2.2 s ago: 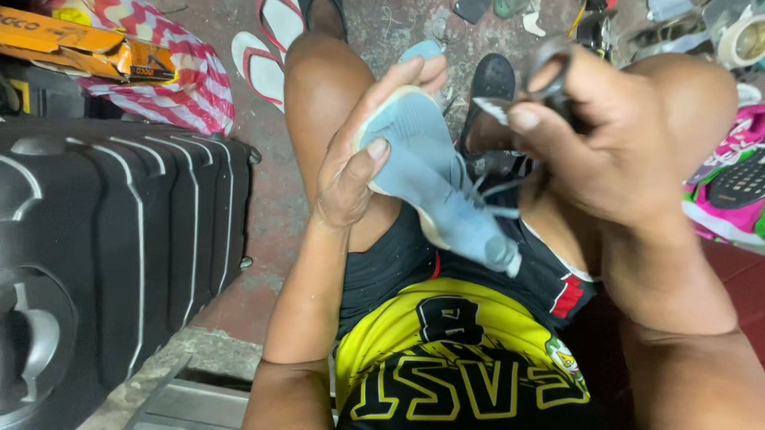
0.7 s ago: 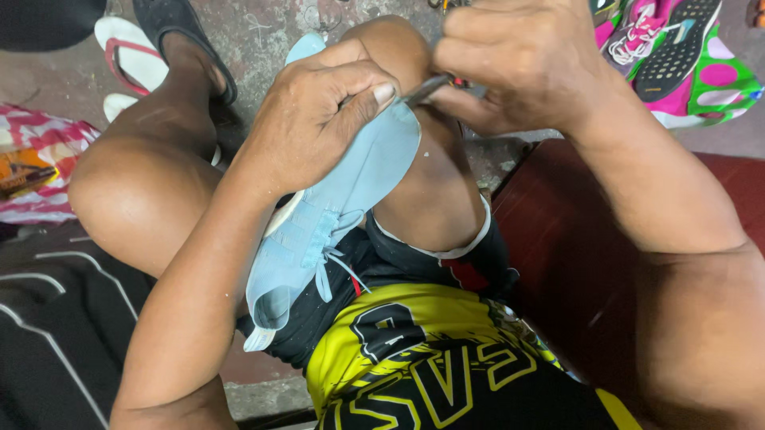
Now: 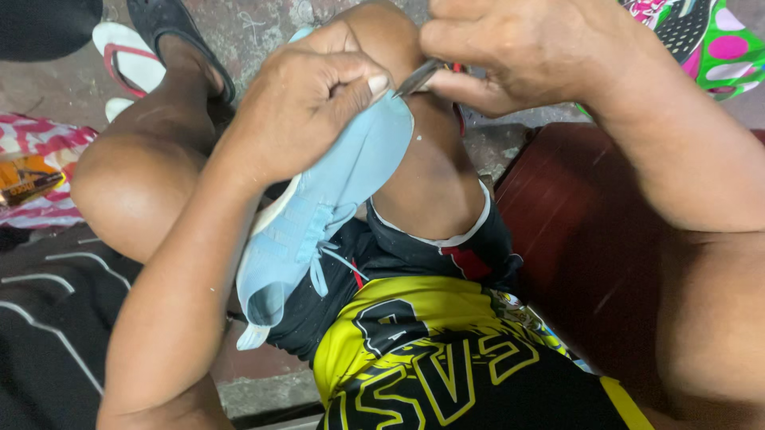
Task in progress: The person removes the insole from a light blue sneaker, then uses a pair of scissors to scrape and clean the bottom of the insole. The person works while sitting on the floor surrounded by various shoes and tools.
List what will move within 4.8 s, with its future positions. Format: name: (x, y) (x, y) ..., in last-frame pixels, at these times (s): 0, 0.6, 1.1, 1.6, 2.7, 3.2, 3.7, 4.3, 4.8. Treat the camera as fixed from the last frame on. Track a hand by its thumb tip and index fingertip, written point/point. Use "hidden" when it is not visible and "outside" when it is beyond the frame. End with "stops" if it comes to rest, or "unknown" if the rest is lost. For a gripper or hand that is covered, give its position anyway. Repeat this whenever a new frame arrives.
light blue sneaker with white and orange sole: (329, 197) (310, 198) (229, 152) (241, 124) (323, 33) (337, 43) (346, 45) (340, 50) (342, 52)
dark metal scissors: (427, 72) (437, 106) (480, 26) (376, 133) (431, 26) (398, 46) (380, 25) (384, 52) (370, 100)
left hand: (383, 86)/(378, 84) (376, 85)/(369, 81) (198, 105)/(125, 72) (315, 218)/(307, 211) outside outside outside outside outside
right hand: (431, 88)/(465, 57) (436, 115)/(452, 85) (444, 9)/(440, 20) (318, 97)/(303, 89) (436, 38)/(443, 28) (406, 55)/(419, 35) (398, 44)/(410, 32) (397, 70)/(397, 59) (381, 97)/(380, 89)

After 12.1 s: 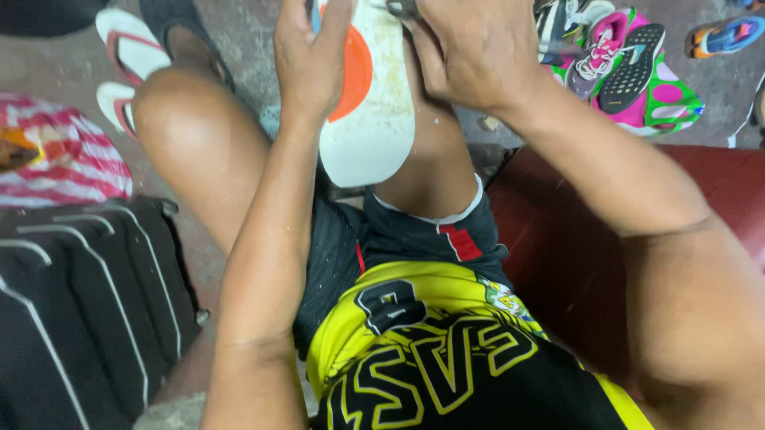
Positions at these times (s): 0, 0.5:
right hand: (430, 41)/(432, 24) (415, 36)/(431, 23)

